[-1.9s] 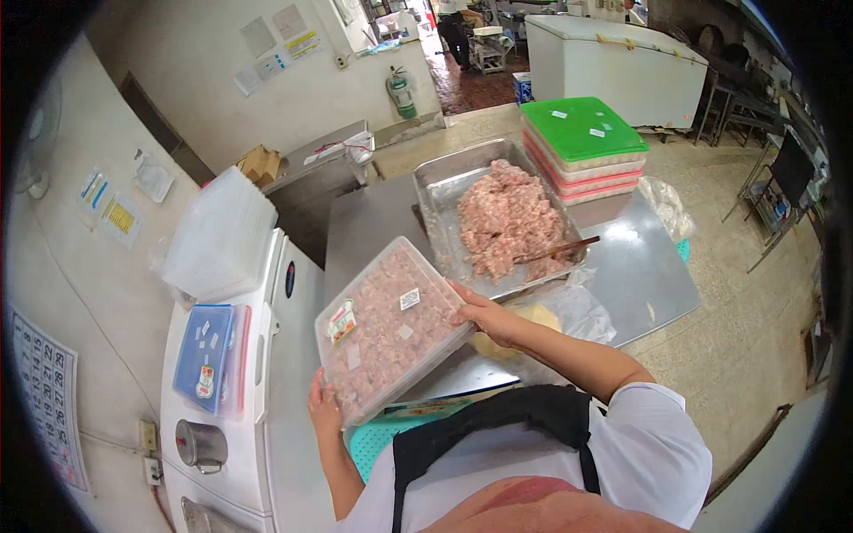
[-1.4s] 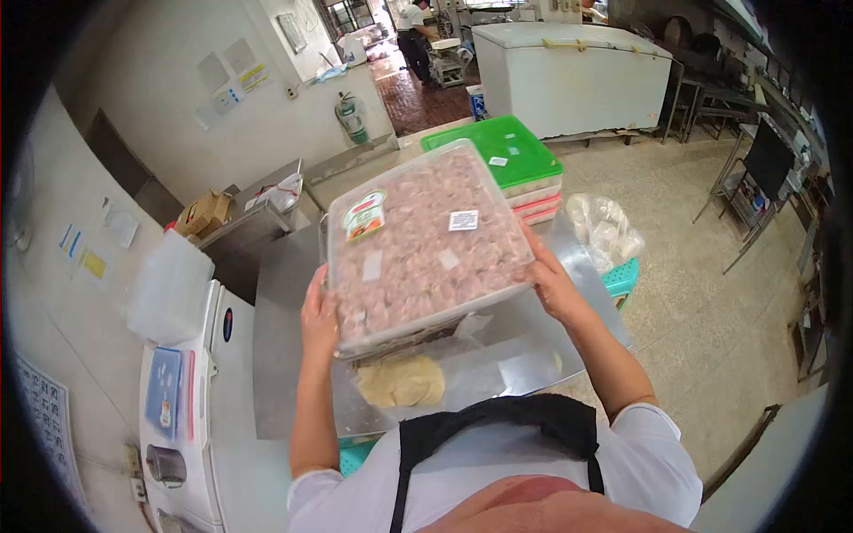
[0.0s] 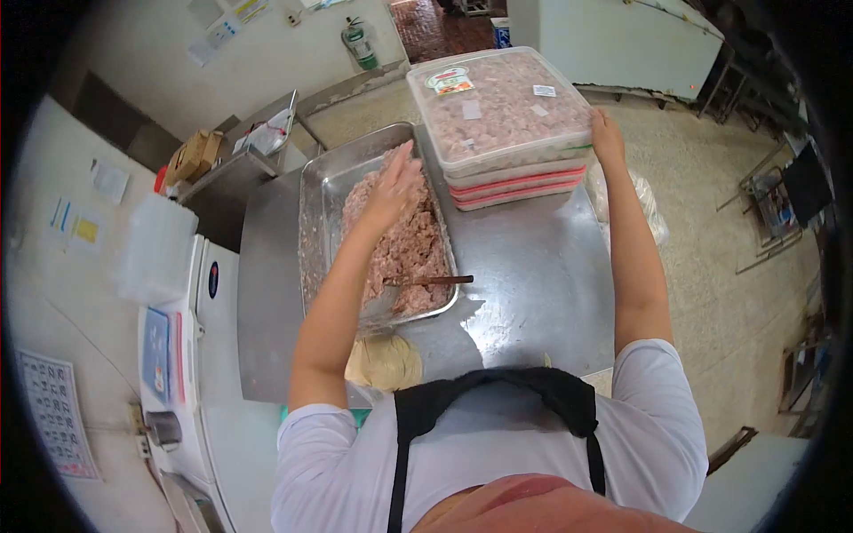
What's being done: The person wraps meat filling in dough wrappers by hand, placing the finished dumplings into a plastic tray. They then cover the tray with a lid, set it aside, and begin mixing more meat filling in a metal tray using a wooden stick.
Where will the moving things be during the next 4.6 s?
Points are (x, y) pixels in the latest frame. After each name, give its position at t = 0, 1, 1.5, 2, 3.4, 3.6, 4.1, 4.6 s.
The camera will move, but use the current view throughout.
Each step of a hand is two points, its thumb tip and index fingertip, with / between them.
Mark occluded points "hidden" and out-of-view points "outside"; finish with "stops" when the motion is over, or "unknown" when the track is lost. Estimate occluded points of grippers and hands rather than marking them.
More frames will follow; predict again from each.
left hand: (411, 163)/(403, 142) (293, 376)/(281, 371) (307, 369)/(288, 364) (310, 368)/(291, 362) (313, 364)/(296, 358) (314, 364)/(297, 358) (263, 359)/(240, 354) (135, 276)/(126, 277)
right hand: (593, 108)/(593, 102) (446, 159)/(444, 127) (445, 161)/(449, 129) (440, 180)/(435, 151) (472, 208)/(468, 191) (468, 199)/(464, 180) (418, 208)/(415, 178) (417, 274)/(413, 247)

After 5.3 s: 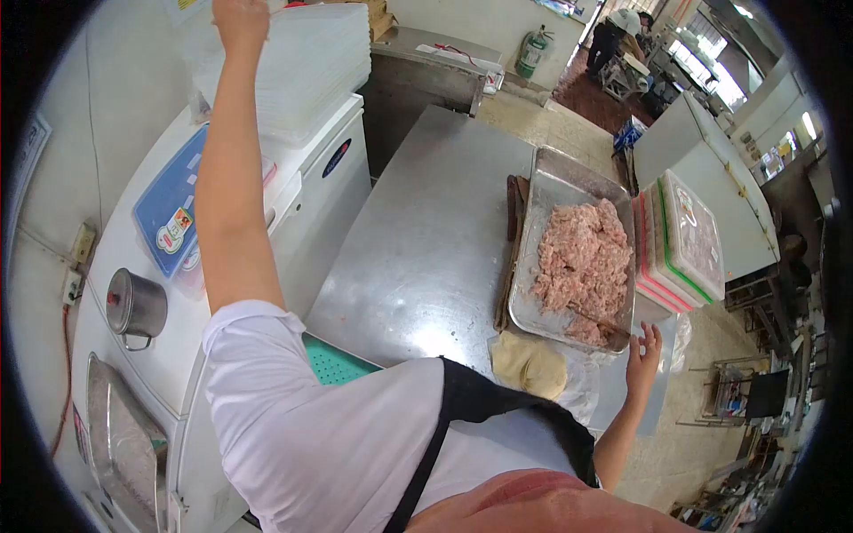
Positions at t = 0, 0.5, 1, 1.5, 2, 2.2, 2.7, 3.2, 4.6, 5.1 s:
empty clear plastic tray: (240, 33) (428, 223) (403, 263) stops
wooden stick: (602, 322) (602, 322) (602, 322) (602, 322) (602, 322) (602, 322) (602, 322) (602, 322) (639, 289) (579, 320)
pile of dough wrappers: (529, 365) (529, 365) (529, 365) (532, 369) (522, 364) (538, 374) (550, 373) stops
rectangular metal tray: (574, 249) (574, 249) (579, 256) (587, 279) (587, 279) (587, 279) (587, 279) (587, 279) (589, 268) (584, 261)
left hand: outside (380, 283)/(377, 275) (446, 326)/(438, 317) (524, 372)/(527, 352) (515, 364)/(517, 346) (514, 368)/(513, 352) (554, 381)/(563, 364) (534, 361)/(538, 350) (566, 285)/(562, 264) (565, 292)/(563, 260)
right hand: (635, 334)/(646, 320) (635, 344)/(643, 331) (616, 321)/(621, 306) (571, 395)/(576, 386) (556, 376)/(558, 362) (571, 373)/(570, 362) (578, 388)/(580, 376) (600, 374)/(603, 366) (661, 298)/(662, 301) (598, 322)/(598, 323)

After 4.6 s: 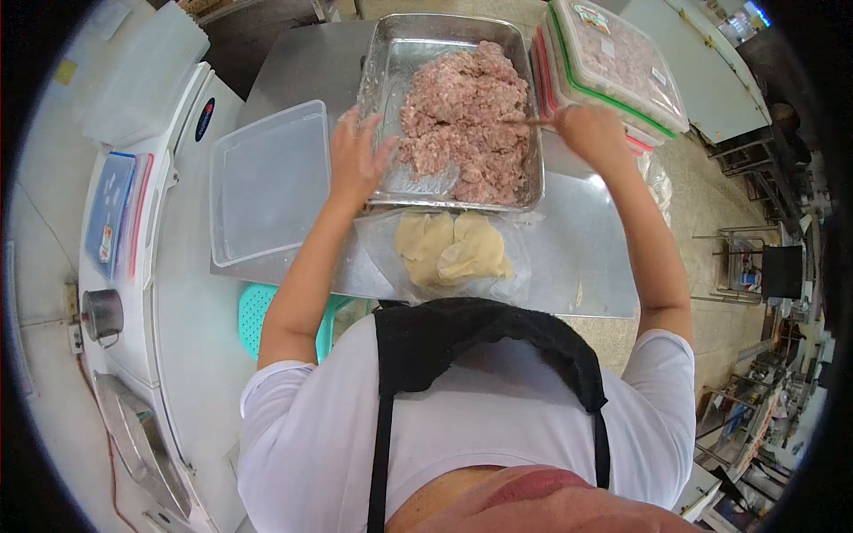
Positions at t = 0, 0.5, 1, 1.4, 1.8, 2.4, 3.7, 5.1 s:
wooden stick: (536, 121) (468, 178) (480, 105) (483, 96) (457, 174) (483, 105) (510, 143) (509, 80)
right hand: (564, 124)/(571, 128) (481, 172)/(485, 174) (485, 100)/(492, 102) (503, 87)/(512, 89) (477, 154)/(482, 154) (486, 93)/(491, 97) (527, 146)/(531, 149) (518, 76)/(524, 79)

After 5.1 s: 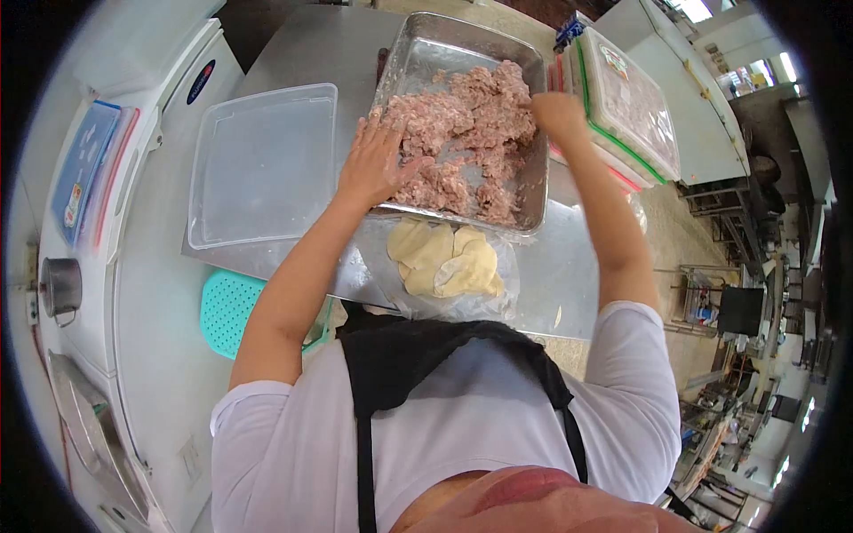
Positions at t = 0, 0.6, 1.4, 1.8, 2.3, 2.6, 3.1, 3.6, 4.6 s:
wooden stick: (528, 105) (530, 136) (538, 84) (470, 132) (501, 100) (461, 91) (483, 155) (514, 190) (534, 189)
pink minced meat filling: (462, 139) (460, 147) (457, 144) (447, 149) (445, 158) (443, 159) (441, 163) (444, 167) (459, 172)
right hand: (542, 105)/(546, 108) (539, 142)/(552, 147) (552, 83)/(557, 89) (484, 135)/(492, 138) (527, 101)/(542, 104) (466, 86)/(477, 89) (484, 151)/(503, 156) (550, 194)/(555, 197) (527, 187)/(540, 188)

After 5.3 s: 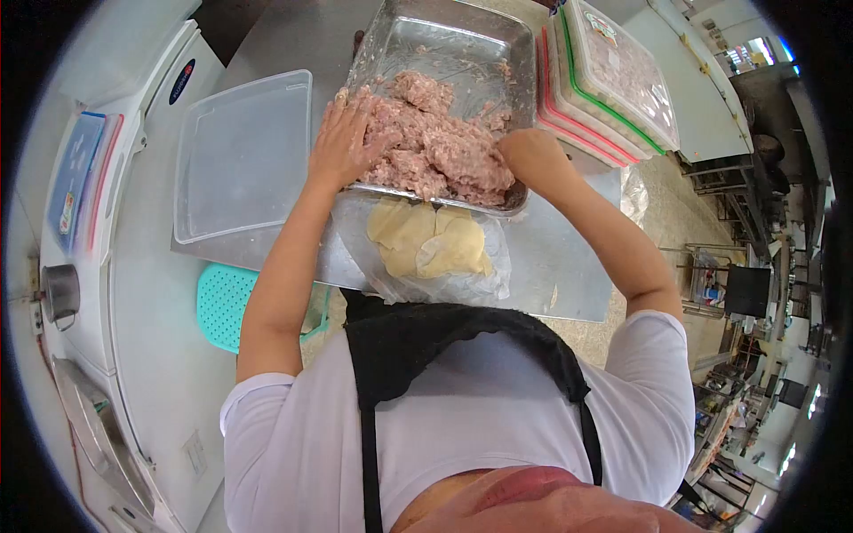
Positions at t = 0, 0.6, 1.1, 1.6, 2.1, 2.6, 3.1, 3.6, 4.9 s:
wooden stick: (501, 151) (505, 102) (514, 56) (521, 67) (466, 92) (480, 47) (437, 54) (432, 104) (499, 166)
right hand: (516, 139)/(519, 140) (525, 110)/(529, 114) (528, 57)/(530, 61) (530, 70)/(532, 75) (496, 92)/(499, 94) (494, 54)/(493, 55) (452, 55)/(453, 57) (449, 95)/(455, 95) (494, 164)/(496, 166)

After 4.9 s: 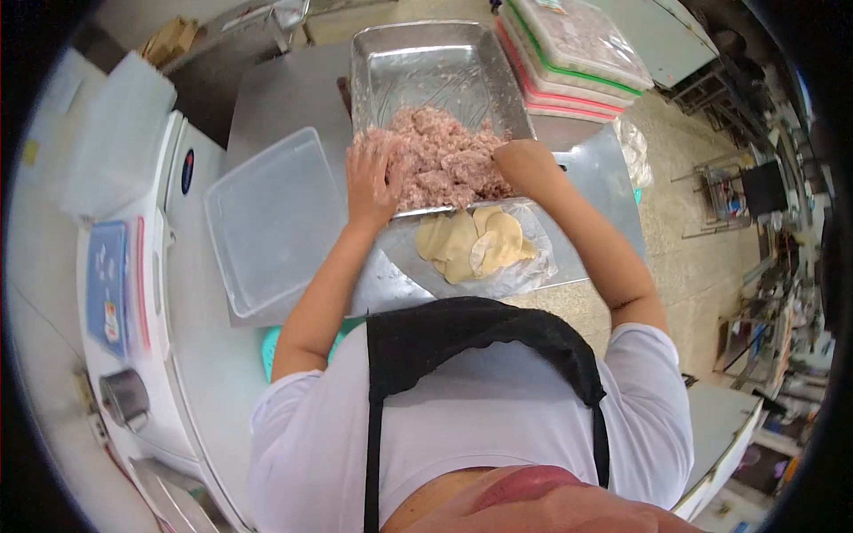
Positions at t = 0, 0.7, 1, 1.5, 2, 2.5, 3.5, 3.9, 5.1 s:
wooden stick: (513, 159) (572, 133) (520, 138) (567, 129) (566, 128) (492, 143) (523, 123) (563, 132) (554, 149)
pink minced meat filling: (443, 160) (490, 153) (472, 151) (483, 154) (483, 155) (468, 157) (465, 160) (478, 157) (480, 157)
left hand: (407, 163)/(395, 137) (490, 174)/(490, 146) (488, 164)/(486, 139) (485, 155)/(471, 138) (471, 161)/(466, 140) (460, 160)/(451, 145) (462, 162)/(460, 139) stops
right hand: (508, 158)/(511, 160) (565, 93)/(557, 133) (511, 119)/(501, 138) (561, 93)/(548, 128) (589, 85)/(570, 112) (493, 119)/(481, 129) (519, 98)/(506, 111) (570, 93)/(554, 122) (554, 116)/(544, 148)

